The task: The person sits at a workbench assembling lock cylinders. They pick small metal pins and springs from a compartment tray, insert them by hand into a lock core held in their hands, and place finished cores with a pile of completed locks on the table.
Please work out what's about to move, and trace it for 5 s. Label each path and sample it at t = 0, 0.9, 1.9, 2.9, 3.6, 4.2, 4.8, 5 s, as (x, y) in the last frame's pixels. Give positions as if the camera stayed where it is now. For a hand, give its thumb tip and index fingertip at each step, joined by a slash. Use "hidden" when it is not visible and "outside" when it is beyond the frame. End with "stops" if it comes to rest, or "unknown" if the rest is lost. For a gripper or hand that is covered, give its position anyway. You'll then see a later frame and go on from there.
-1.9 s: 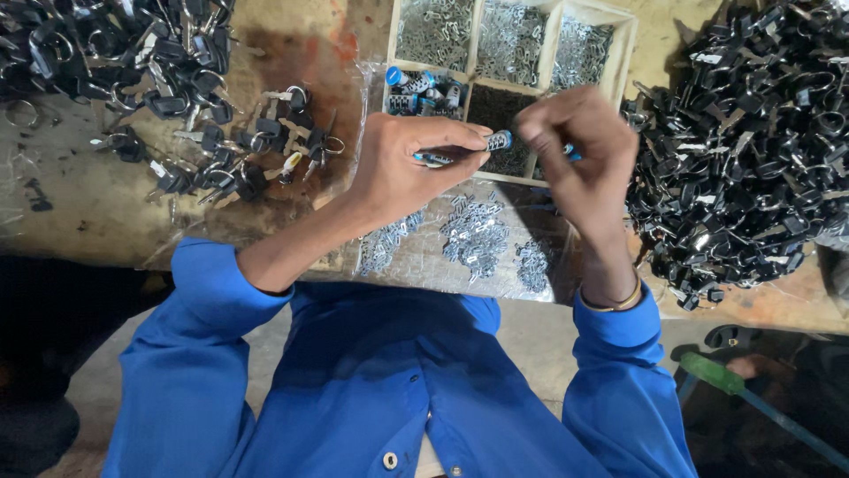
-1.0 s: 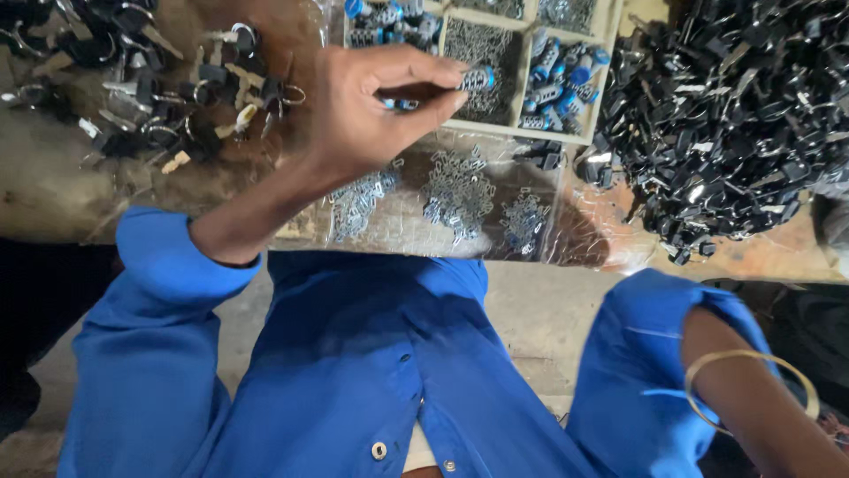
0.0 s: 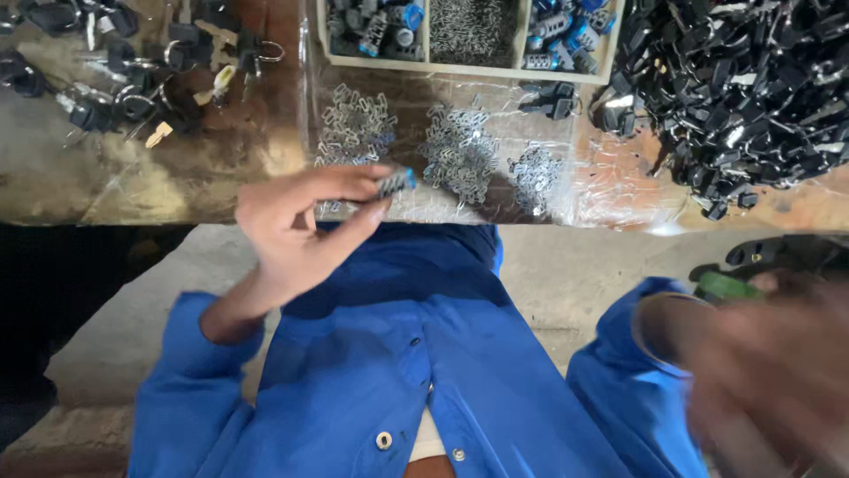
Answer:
silver lock core with blue cap: (395, 182) (403, 210) (325, 217) (363, 225) (370, 232) (373, 231) (369, 232) (361, 235)
left hand: (383, 203)/(370, 186) (394, 226)/(386, 206) (323, 238)/(309, 219) (359, 241)/(348, 223) (364, 249)/(354, 237) (367, 247)/(357, 230) (362, 251)/(351, 235) (354, 254)/(346, 242)
right hand: (617, 307)/(662, 289) (474, 235)/(475, 228) (355, 218)/(343, 183) (385, 230)/(382, 227) (387, 247)/(384, 234) (406, 244)/(402, 236) (375, 248)/(388, 233) (370, 256)/(370, 246)

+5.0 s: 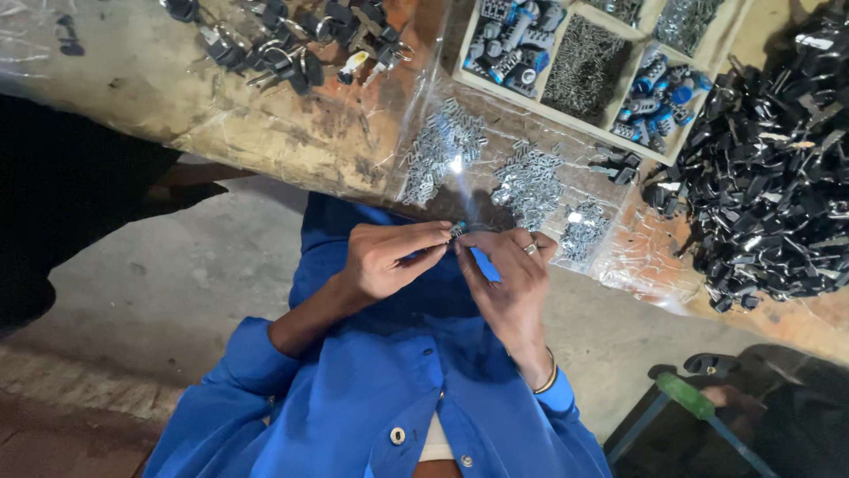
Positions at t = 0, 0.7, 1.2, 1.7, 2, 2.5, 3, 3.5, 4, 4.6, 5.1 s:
silver lock core with blue cap: (456, 230) (410, 224) (412, 220) (429, 227) (396, 215) (427, 220) (431, 221) (418, 213) (438, 220) (441, 221) (425, 245)
left hand: (442, 245)/(443, 231) (401, 239)/(397, 223) (401, 236)/(397, 221) (416, 244)/(414, 230) (386, 230)/(381, 214) (418, 238)/(413, 217) (416, 238)/(416, 221) (409, 231)/(404, 214) (428, 237)/(425, 219) (428, 239)/(427, 220) (427, 308)/(444, 301)
right hand: (459, 250)/(468, 240) (432, 245)/(433, 217) (447, 246)/(442, 231) (430, 249)/(441, 232) (426, 236)/(428, 211) (447, 235)/(450, 231) (433, 240)/(445, 232) (460, 242)/(454, 219) (500, 221)/(511, 218) (446, 239)/(463, 235) (436, 319)/(446, 300)

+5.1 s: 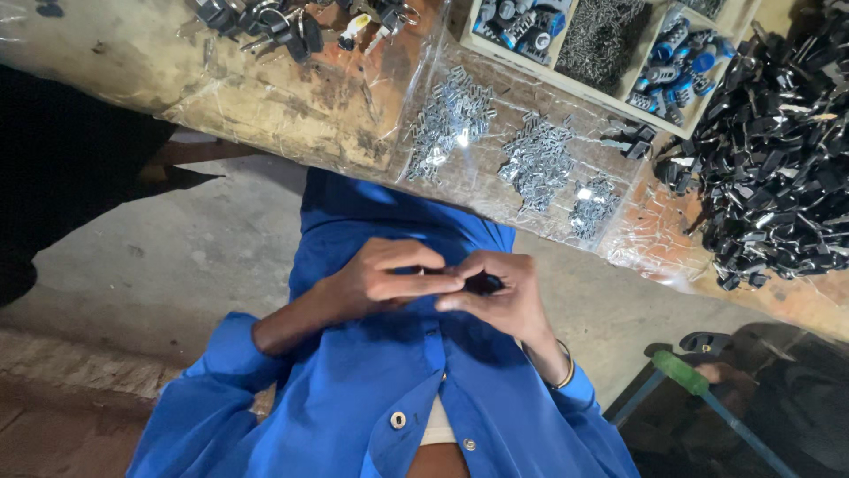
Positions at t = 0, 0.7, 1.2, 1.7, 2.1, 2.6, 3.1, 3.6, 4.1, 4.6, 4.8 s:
silver lock core with blue cap: (431, 222) (408, 257) (422, 241) (432, 233) (430, 238) (463, 236) (471, 229) (465, 260) (476, 274) hidden hidden
key with black plastic head: hidden hidden hidden hidden hidden (678, 179) (527, 230) (525, 260) (523, 280) hidden hidden
left hand: (433, 286)/(451, 279) (409, 264)/(409, 249) (421, 243)/(424, 229) (429, 236)/(435, 219) (432, 241)/(435, 223) (464, 241)/(467, 223) (474, 232)/(481, 215) (467, 257)/(473, 241) (471, 272)/(473, 249) (484, 275)/(486, 239) (513, 246)/(523, 215)
right hand: (442, 297)/(452, 278) (434, 182)/(437, 163) (494, 212)/(495, 194) (492, 225)/(513, 208) (495, 203)/(516, 165) (654, 183)/(696, 174) (522, 241)/(532, 221) (517, 268)/(523, 253) (518, 300)/(519, 290) (845, 176)/outside (724, 197)/(754, 177)

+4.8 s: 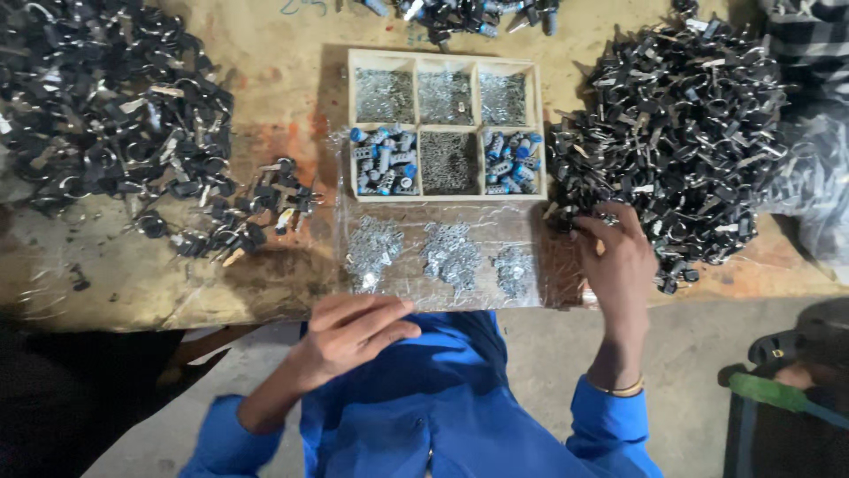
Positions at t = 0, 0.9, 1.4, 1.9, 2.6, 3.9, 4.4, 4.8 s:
silver lock core with blue cap: hidden hidden (471, 170) (431, 152) (417, 135) (424, 140) (426, 142) (420, 145)
key with black plastic head: hidden (590, 206) (594, 209) (501, 212) hidden hidden hidden hidden
left hand: (416, 329)/(407, 305) (518, 185)/(499, 173) (473, 183)/(458, 167) (429, 161)/(422, 147) (413, 148)/(412, 126) (421, 153)/(417, 132) stops
right hand: (579, 232)/(587, 212) (587, 216)/(602, 196) (613, 208)/(616, 226) (505, 223)/(509, 209) (436, 151)/(440, 142) (450, 150)/(434, 127) (438, 136)/(439, 128) (427, 141)/(424, 134)

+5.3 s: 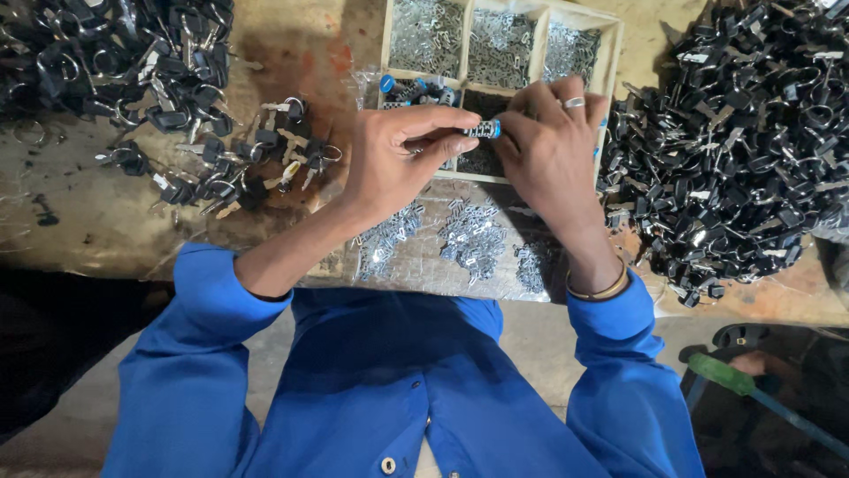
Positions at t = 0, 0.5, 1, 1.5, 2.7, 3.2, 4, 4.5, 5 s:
right hand: (499, 134)/(501, 126) (505, 123)/(512, 115) (509, 120)/(516, 108) (513, 125)/(516, 110) (509, 123)/(511, 111) (498, 139)/(499, 127) (495, 153)/(491, 133) (493, 141)/(493, 123) (497, 138)/(498, 125)

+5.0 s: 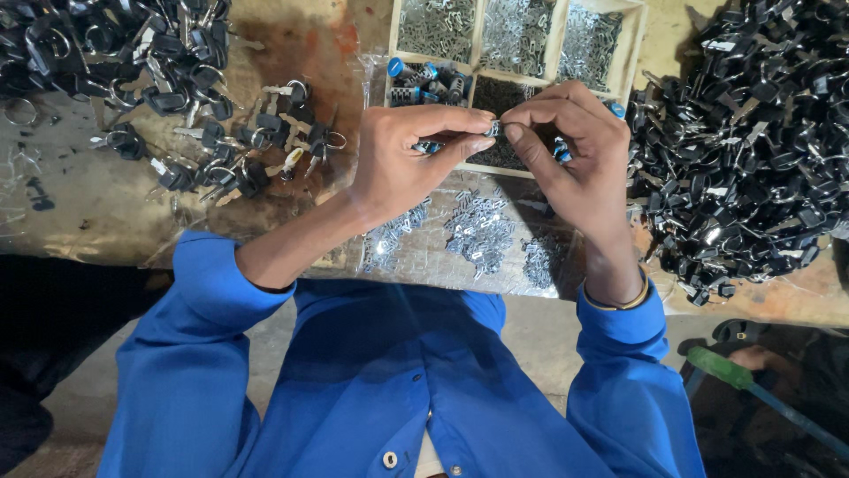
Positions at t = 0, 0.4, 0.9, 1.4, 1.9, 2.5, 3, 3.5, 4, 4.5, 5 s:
right hand: (511, 129)/(513, 116) (516, 127)/(520, 115) (510, 134)/(524, 122) (520, 122)/(514, 114) (515, 126)/(504, 116) (520, 106)/(533, 104) (506, 122)/(506, 111) (503, 119)/(502, 108) (506, 127)/(502, 110) (506, 132)/(499, 111) (525, 118)/(516, 106)

